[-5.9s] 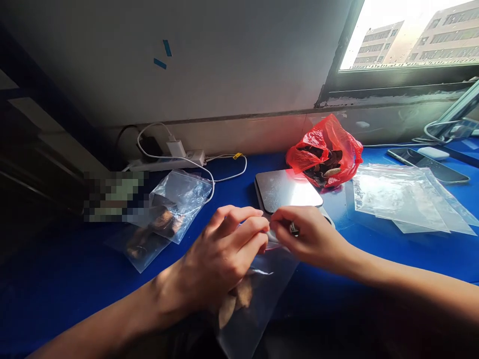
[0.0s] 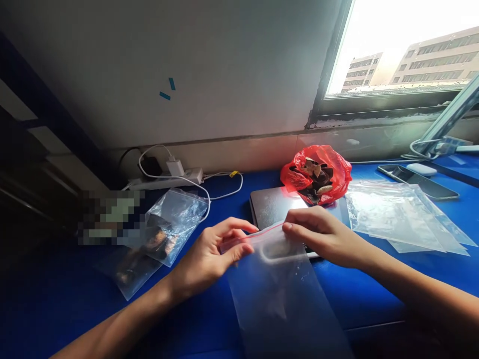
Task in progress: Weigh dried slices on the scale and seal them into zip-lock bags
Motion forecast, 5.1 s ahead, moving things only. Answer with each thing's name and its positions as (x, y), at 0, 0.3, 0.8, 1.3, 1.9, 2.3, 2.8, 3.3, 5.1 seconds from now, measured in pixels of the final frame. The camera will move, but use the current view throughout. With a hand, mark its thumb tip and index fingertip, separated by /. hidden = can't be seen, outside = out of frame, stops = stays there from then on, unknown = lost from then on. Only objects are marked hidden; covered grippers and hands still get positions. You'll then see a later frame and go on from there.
clear zip-lock bag: (283, 297) (278, 291) (275, 297) (294, 316) (291, 305) (283, 276) (288, 285) (398, 224) (406, 219)
left hand: (253, 246)/(256, 235) (241, 230)/(242, 220) (240, 236)/(241, 246) (257, 255)/(259, 267) (237, 245)/(240, 257) (221, 232)/(226, 244) (230, 238)/(236, 245) (230, 246)/(231, 259) (196, 209)/(197, 207)
right hand: (281, 225)/(297, 244) (292, 220)/(301, 236) (280, 233)/(277, 224) (269, 255)/(271, 266) (274, 233)/(277, 241) (306, 205)/(308, 213) (285, 217)/(284, 223) (398, 176)/(399, 176) (353, 163)/(357, 154)

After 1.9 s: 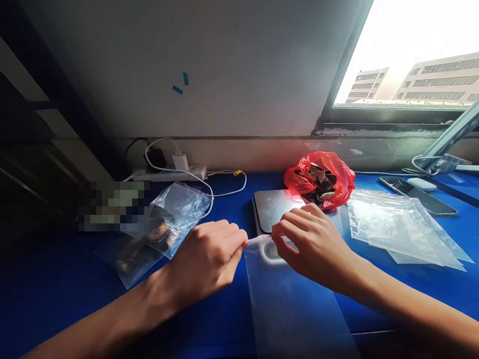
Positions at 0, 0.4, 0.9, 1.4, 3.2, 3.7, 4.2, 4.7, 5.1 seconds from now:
clear zip-lock bag: (293, 302) (288, 274) (292, 283) (404, 234) (412, 230) stops
red plastic bag of dried slices: (320, 181) (320, 181) (320, 181) (320, 181) (320, 176) (322, 176) (316, 172) (322, 175) (330, 177)
left hand: (241, 241)/(242, 253) (226, 227)/(230, 240) (234, 233)/(240, 241) (235, 241)/(234, 254) (200, 203)/(201, 201) (203, 207)/(203, 205) (190, 207)/(193, 202) (178, 202)/(169, 187) (180, 194)/(189, 186)
right hand: (277, 232)/(280, 240) (312, 208)/(313, 215) (291, 217)/(289, 223) (401, 187)/(402, 187) (357, 171)/(362, 162) (350, 167)/(349, 169) (310, 183)/(305, 167) (337, 174)/(343, 163) (312, 204)/(308, 199)

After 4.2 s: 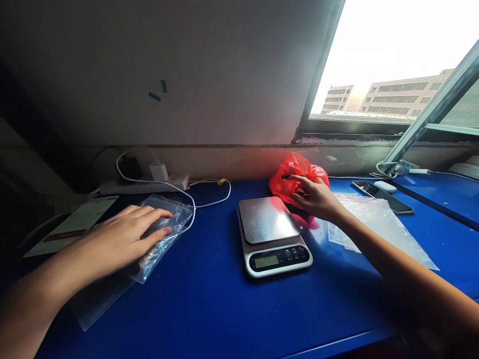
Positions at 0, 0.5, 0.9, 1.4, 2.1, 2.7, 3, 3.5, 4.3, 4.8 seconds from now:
clear zip-lock bag: (158, 236) (150, 237) (153, 247) (222, 303) (238, 321) (226, 348) outside stops
red plastic bag of dried slices: (298, 182) (303, 185) (310, 186) stops
left hand: (169, 225)/(173, 218) (155, 220)/(146, 203) (157, 212)/(168, 202) (218, 260)/(241, 253) (239, 272)/(260, 263) (253, 295)/(257, 312) (261, 309)/(270, 312) (254, 305)/(255, 309) (253, 310)/(254, 319) (255, 307)/(256, 318)
right hand: (293, 192)/(287, 177) (316, 184)/(320, 174) (294, 215)/(290, 211) (262, 256)/(252, 263) (263, 268)/(270, 276) (252, 292)/(266, 296) (258, 294)/(272, 299) (255, 327)/(272, 323) (263, 316)/(270, 328) (264, 301)/(269, 304)

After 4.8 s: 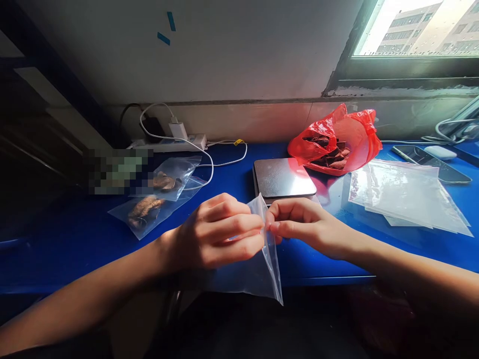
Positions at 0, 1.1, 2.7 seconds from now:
clear zip-lock bag: (239, 265) (243, 267) (243, 248)
left hand: (259, 234)/(259, 243) (260, 241)/(259, 245) (263, 276)/(285, 219)
right hand: (267, 232)/(271, 235) (261, 247)/(275, 249) (270, 235)/(267, 223)

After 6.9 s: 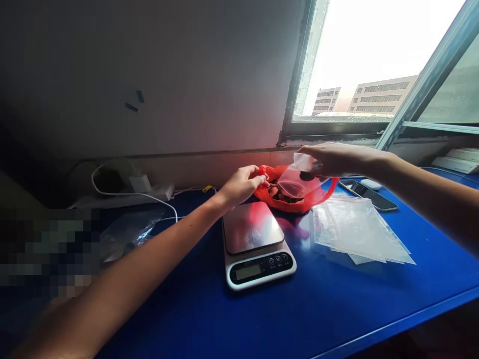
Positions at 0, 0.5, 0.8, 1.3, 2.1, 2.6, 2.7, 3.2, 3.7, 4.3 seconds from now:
clear zip-lock bag: (301, 176) (296, 155) (313, 140) (242, 228) (230, 267) (233, 324) (233, 327) (217, 335) (239, 327) (241, 333)
left hand: (267, 179)/(271, 179) (253, 187)/(255, 186) (244, 210)/(243, 206) (186, 234)/(180, 243) (168, 217)/(162, 245) (203, 255)/(197, 267) (206, 257)/(202, 267) (203, 251)/(206, 242) (200, 258)/(191, 287) (195, 271)/(175, 300)
right hand: (308, 175)/(294, 156) (298, 128)/(307, 132) (350, 98)/(342, 107) (289, 214)/(286, 202) (310, 205)/(294, 208) (253, 251)/(269, 266) (255, 249)/(273, 264) (259, 272)/(287, 272) (273, 255)/(291, 266) (270, 259)/(290, 270)

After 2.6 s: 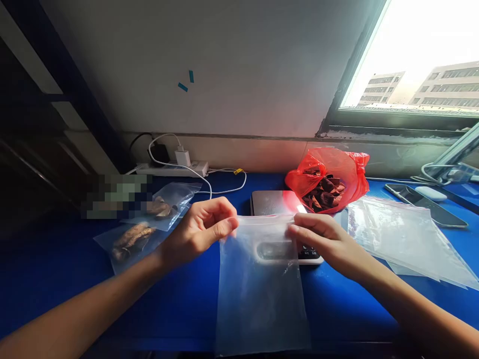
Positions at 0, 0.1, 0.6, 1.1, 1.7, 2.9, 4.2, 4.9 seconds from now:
clear zip-lock bag: (261, 282) (261, 284) (248, 286) (266, 286) (268, 291) (268, 284) (261, 286) (267, 291)
left hand: (240, 220)/(233, 230) (242, 222)/(237, 230) (240, 217)/(242, 210) (237, 221)/(227, 244) (231, 232)/(214, 250) (243, 223)/(241, 231) (244, 228)/(244, 232) (246, 231)/(246, 236)
right hand: (285, 227)/(297, 245) (288, 226)/(301, 245) (291, 246)/(315, 255) (303, 236)/(321, 251) (301, 238)/(318, 254) (298, 232)/(302, 246) (294, 232)/(293, 238) (287, 232)/(290, 241)

